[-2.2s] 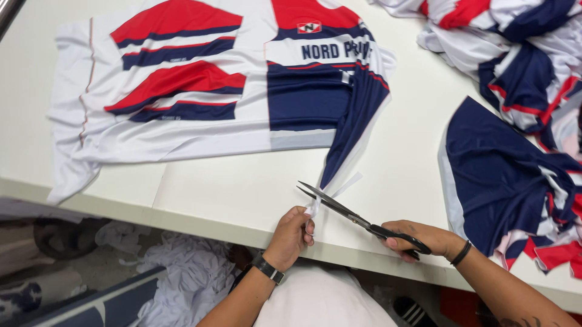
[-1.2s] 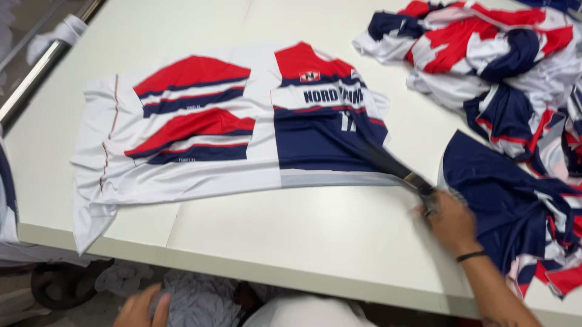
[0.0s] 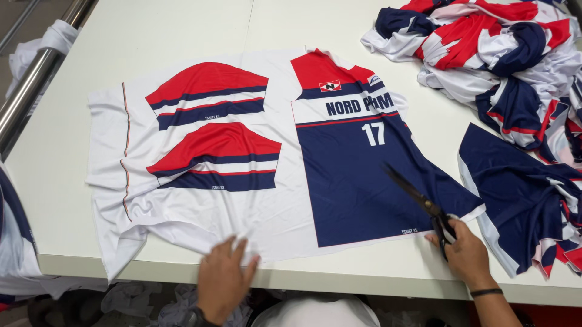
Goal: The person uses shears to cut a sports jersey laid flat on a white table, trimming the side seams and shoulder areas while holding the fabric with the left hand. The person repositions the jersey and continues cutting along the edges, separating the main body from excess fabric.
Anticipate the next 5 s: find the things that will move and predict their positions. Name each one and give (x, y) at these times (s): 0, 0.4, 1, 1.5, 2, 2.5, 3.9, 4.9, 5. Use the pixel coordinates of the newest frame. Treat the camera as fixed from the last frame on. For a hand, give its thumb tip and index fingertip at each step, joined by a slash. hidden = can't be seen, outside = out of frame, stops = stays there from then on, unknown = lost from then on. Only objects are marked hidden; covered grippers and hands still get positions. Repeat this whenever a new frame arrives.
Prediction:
black-handled shears: (429, 206) (439, 168) (383, 70) (420, 126) outside (373, 295) (371, 291) (369, 274) (367, 270)
red, white and navy printed jersey fabric: (268, 150) (269, 149) (272, 147) (279, 154) (287, 152) (284, 164) (279, 163) stops
left hand: (254, 256)/(241, 236) (192, 235)/(169, 230) (237, 102)/(217, 87) (264, 173)/(248, 145) (299, 238)/(281, 210) (300, 242)/(275, 213) (317, 242)/(291, 209) (331, 242)/(303, 209) (330, 242)/(303, 209)
right hand: (425, 233)/(445, 223) (433, 195)/(453, 191) (384, 98)/(401, 88) (405, 164)/(413, 155) outside (379, 322)/outside (378, 316)/outside (368, 292)/(383, 315) (371, 289)/(382, 313)

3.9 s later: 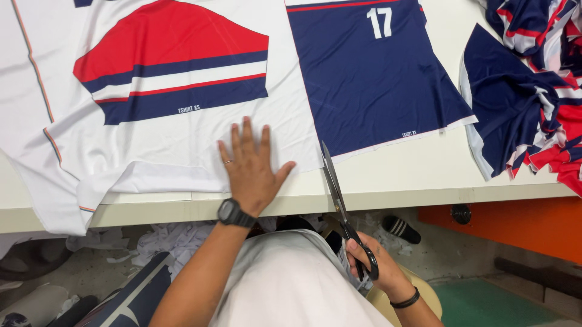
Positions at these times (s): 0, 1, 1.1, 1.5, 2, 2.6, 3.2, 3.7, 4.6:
black-handled shears: (343, 214) (343, 200) (342, 196) (338, 175) (334, 174) (332, 165) (327, 149) (328, 145) (322, 129)
red, white and navy printed jersey fabric: (255, 68) (256, 69) (255, 67) (255, 67) (252, 64) (248, 58) (247, 56) (247, 51) (243, 43)
left hand: (293, 166)/(265, 128) (308, 166)/(279, 128) (307, 166)/(279, 127) (307, 165)/(279, 127) (307, 164)/(278, 125) (306, 163)/(277, 124) (306, 160)/(276, 121) (304, 159)/(275, 120) (304, 156)/(274, 116)
right hand: (348, 238)/(351, 254) (342, 217)/(350, 234) (345, 216)/(350, 233) (343, 193)/(342, 213) (337, 190)/(340, 209) (338, 179)/(337, 201) (330, 162)/(332, 183) (330, 157)/(332, 178) (321, 139)/(328, 159)

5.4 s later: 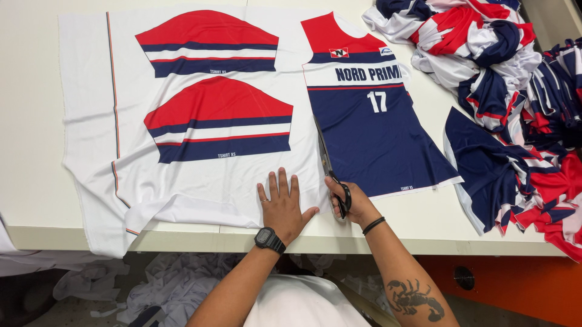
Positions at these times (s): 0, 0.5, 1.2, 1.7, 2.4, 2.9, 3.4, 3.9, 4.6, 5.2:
black-handled shears: (329, 171) (327, 155) (325, 146) (322, 134) (320, 121) (320, 114) (319, 107) (318, 103) (325, 113) (408, 204)
red, white and navy printed jersey fabric: (271, 123) (271, 122) (269, 119) (269, 117) (269, 116) (269, 114) (270, 114) (270, 112) (267, 113) (283, 130)
left hand: (317, 209)/(293, 176) (316, 210)/(293, 175) (316, 209)/(292, 174) (315, 207)/(291, 172) (314, 207)/(290, 172) (314, 208)/(290, 173) (314, 209)/(290, 174) (315, 209)/(290, 173) (313, 209)/(290, 173) (249, 156)/(251, 157)
right hand: (327, 176)/(333, 194) (330, 158)/(330, 180) (327, 147)/(329, 170) (322, 136)/(325, 158) (320, 122)/(323, 145) (319, 114)/(322, 138) (318, 106)/(321, 130) (318, 103)/(320, 127) (326, 126)/(329, 144) (402, 229)/(421, 217)

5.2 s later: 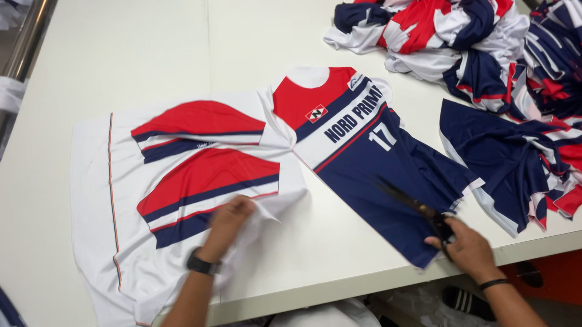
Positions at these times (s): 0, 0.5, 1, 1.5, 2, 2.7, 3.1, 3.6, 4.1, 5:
black-handled shears: (425, 211) (459, 197) (445, 198) (449, 200) (393, 258) (345, 271) (343, 267) (336, 254) stops
red, white and navy printed jersey fabric: (273, 173) (277, 171) (295, 177) (302, 192) (307, 198) (303, 206) (307, 201) (305, 196) (304, 196) (304, 202)
left hand: (245, 207)/(248, 207) (199, 167)/(184, 147) (229, 226)/(205, 197) (252, 236)/(239, 202) (261, 238)/(243, 211) (314, 232)/(307, 230) (301, 225)/(298, 226) (303, 227)/(299, 225) (302, 228)/(298, 226) (290, 200)/(281, 177)
right hand: (425, 240)/(444, 220) (449, 231)/(481, 217) (438, 229)/(466, 222) (443, 231)/(471, 223) (402, 282)/(397, 297) (355, 292)/(351, 315) (345, 286)/(346, 310) (335, 272)/(336, 296) (333, 271)/(336, 296) (335, 270)/(331, 295)

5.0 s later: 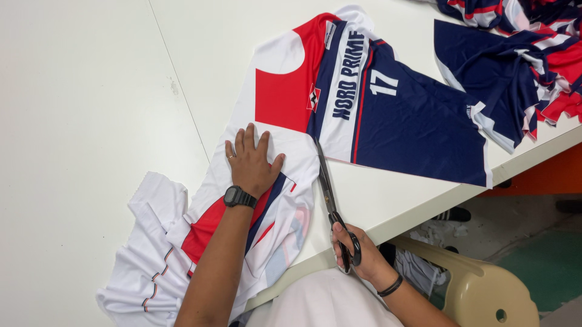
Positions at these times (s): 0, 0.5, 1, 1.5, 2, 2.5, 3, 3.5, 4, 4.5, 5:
black-handled shears: (331, 204) (330, 203) (328, 204) (334, 205) (345, 205) (356, 201) (360, 183) (360, 181) (362, 178) (370, 168) (372, 157)
red, white and navy printed jersey fabric: (295, 156) (294, 156) (293, 158) (291, 160) (293, 164) (296, 165) (303, 159) (304, 156) (306, 158) (309, 157) (303, 157)
left hand: (280, 157)/(265, 133) (280, 158)/(263, 135) (279, 159)/(261, 136) (278, 161)/(260, 138) (278, 168)/(261, 143) (280, 167)/(261, 144) (294, 159)/(267, 138) stops
right hand: (337, 223)/(335, 242) (334, 220)/(332, 239) (331, 220)/(332, 241) (336, 223)/(342, 242) (350, 225)/(362, 240) (364, 221)/(375, 234) (368, 199)/(377, 213) (369, 198)/(378, 209) (370, 195)/(382, 206) (381, 186)/(397, 191) (388, 176)/(405, 175)

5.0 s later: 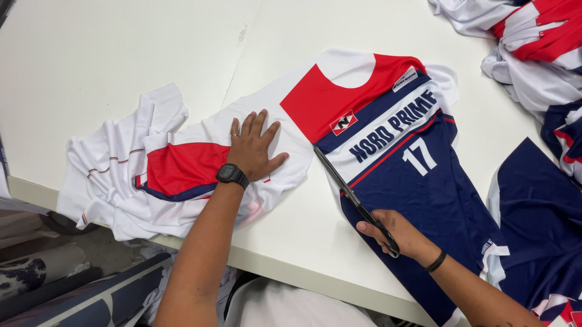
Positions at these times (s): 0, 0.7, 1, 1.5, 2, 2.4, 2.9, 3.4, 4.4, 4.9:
black-handled shears: (355, 200) (356, 199) (348, 188) (340, 183) (333, 179) (324, 171) (317, 165) (311, 157) (301, 142) (283, 118)
red, white and navy printed jersey fabric: (296, 160) (292, 163) (290, 162) (286, 162) (283, 162) (282, 163) (280, 163) (278, 163) (273, 153) (259, 132)
left hand: (286, 157)/(277, 123) (283, 158)/(270, 127) (291, 166)/(263, 139) unknown
right hand: (357, 225)/(374, 236) (363, 220)/(380, 231) (355, 207)/(371, 219) (349, 202)/(365, 215) (341, 196)/(359, 211) (332, 186)/(349, 203) (324, 178)/(341, 195) (317, 174)/(335, 188) (306, 149)/(323, 168) (283, 129)/(304, 144)

